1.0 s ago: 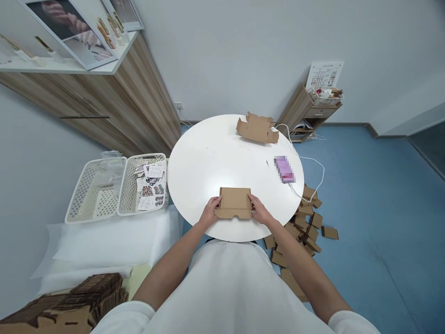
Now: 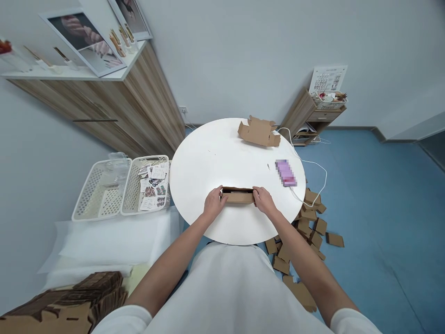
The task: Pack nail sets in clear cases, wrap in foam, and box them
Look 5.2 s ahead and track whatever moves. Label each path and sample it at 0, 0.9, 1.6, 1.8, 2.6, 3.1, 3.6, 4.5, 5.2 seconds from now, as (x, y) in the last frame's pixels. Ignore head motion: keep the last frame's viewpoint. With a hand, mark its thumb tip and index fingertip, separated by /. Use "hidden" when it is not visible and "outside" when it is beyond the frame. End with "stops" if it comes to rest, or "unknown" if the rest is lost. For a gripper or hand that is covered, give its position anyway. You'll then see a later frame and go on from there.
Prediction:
folded brown cardboard box: (238, 196) (237, 196) (237, 196) (237, 193) (236, 201) (242, 203) (254, 201) (346, 230) hidden
left hand: (226, 197)/(224, 187) (225, 198)/(224, 191) (224, 200)/(222, 192) (222, 203)/(222, 194) (221, 212)/(222, 197) (228, 213)/(229, 202) (238, 212)/(239, 203) (329, 237)/(331, 229) (242, 213)/(238, 202)
right hand: (256, 191)/(252, 189) (255, 192)/(251, 186) (254, 195)/(254, 188) (253, 200)/(253, 194) (247, 209)/(250, 205) (256, 215)/(255, 208) (269, 215)/(269, 206) (345, 252)/(356, 250) (270, 212)/(268, 203)

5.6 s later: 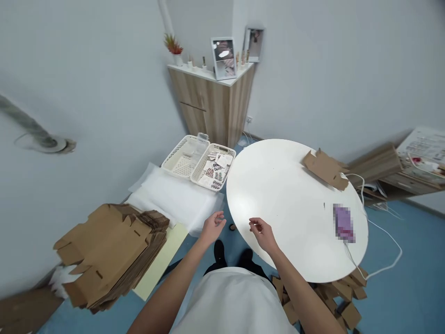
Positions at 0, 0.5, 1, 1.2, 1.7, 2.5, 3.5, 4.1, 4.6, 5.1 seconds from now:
card of pink press-on nails: (224, 161) (224, 161) (224, 161) (221, 160) (223, 162) (258, 188) (290, 214) (246, 192) (239, 192) (240, 186)
left hand: (224, 219)/(223, 212) (210, 202)/(205, 195) (220, 176)/(217, 172) (221, 168)/(218, 165) (222, 166)/(218, 162) (250, 187)/(249, 188) (286, 219)/(283, 212) (241, 197)/(241, 191) (233, 200)/(233, 189) (234, 196)/(235, 184)
right hand: (252, 224)/(250, 221) (237, 193)/(235, 191) (226, 172)/(224, 169) (225, 166)/(224, 162) (224, 162)/(224, 159) (268, 192)/(262, 190) (298, 226)/(298, 217) (250, 198)/(251, 193) (243, 199)/(245, 193) (243, 195)/(245, 188)

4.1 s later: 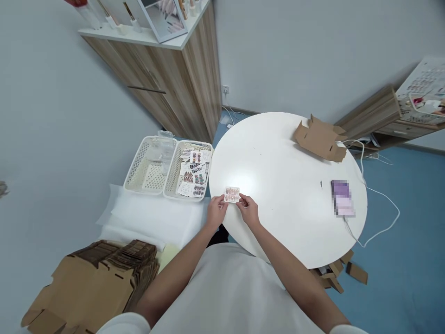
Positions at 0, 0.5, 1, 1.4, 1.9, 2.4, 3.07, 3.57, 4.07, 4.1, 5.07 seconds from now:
card of pink press-on nails: (232, 195) (226, 193) (226, 187) stops
clear hinged plastic case: (165, 168) (165, 168) (165, 168) (165, 168) (165, 168) (165, 168) (166, 168) (168, 174) (154, 177) (155, 178) (251, 230)
left hand: (227, 204)/(226, 196) (221, 205)/(219, 192) (220, 201)/(220, 186) (219, 203)/(218, 188) (213, 219)/(209, 207) (155, 222)/(150, 212) (152, 174)/(157, 173) unknown
right hand: (239, 203)/(239, 195) (232, 202)/(233, 193) (230, 197)/(232, 188) (233, 200)/(234, 191) (236, 214)/(234, 207) (186, 201)/(187, 196) (168, 163)/(160, 160) (169, 171)/(166, 169) (148, 172)/(147, 163) (148, 173)/(148, 164) (254, 256)/(261, 246)

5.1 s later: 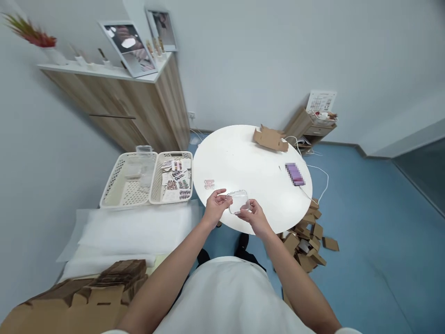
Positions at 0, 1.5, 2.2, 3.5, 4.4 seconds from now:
clear hinged plastic case: (238, 201) (272, 194) (278, 194) (262, 194) (259, 195)
left hand: (232, 201)/(226, 191) (280, 203)/(269, 183) (279, 201)/(270, 185) (262, 205)/(257, 196) (255, 209)/(254, 200)
right hand: (243, 210)/(246, 205) (282, 203)/(278, 192) (292, 199)/(287, 190) (271, 202)/(269, 194) (270, 205)/(266, 201)

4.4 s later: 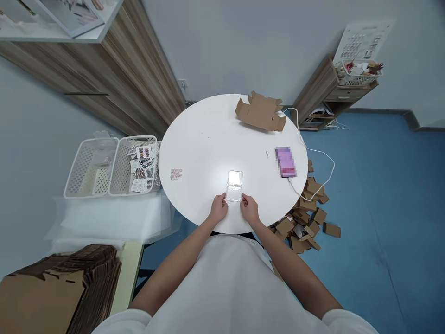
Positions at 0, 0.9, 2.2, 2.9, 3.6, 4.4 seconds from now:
card of pink press-on nails: (176, 173) (174, 174) (219, 191) (234, 193) (234, 193) (231, 203)
left hand: (225, 205)/(227, 194) (172, 182)/(171, 167) (215, 199)/(218, 183) (228, 201)/(230, 185) (227, 199)/(228, 193) (223, 205)/(224, 197)
right hand: (242, 202)/(240, 195) (184, 181)/(183, 169) (225, 199)/(225, 183) (238, 201)/(238, 187) (241, 199)/(239, 188) (241, 191)/(238, 187)

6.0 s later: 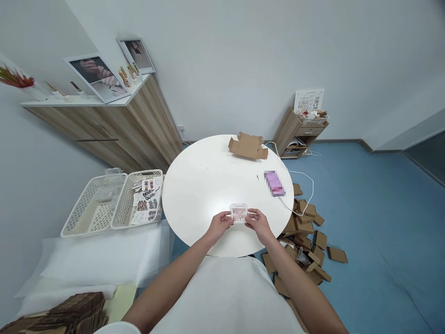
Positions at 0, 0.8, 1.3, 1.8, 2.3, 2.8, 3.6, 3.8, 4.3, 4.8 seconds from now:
card of pink press-on nails: (239, 214) (230, 213) (191, 210) (174, 197) stops
clear hinged plastic case: (239, 213) (230, 212) (190, 210) (174, 197) stops
left hand: (234, 219)/(232, 214) (224, 220)/(221, 214) (187, 218)/(181, 212) (175, 203)/(168, 198) (175, 204)/(168, 197) (176, 206)/(167, 198) (171, 223)/(169, 215) (162, 236)/(161, 231) (130, 264)/(127, 260) (129, 270)/(124, 264)
right hand: (246, 217)/(248, 212) (236, 215)/(237, 210) (197, 215)/(198, 206) (178, 201)/(182, 194) (178, 201)/(180, 193) (176, 201)/(183, 191) (186, 212)/(188, 205) (183, 218)/(184, 215) (140, 240)/(143, 236) (129, 261)/(122, 251)

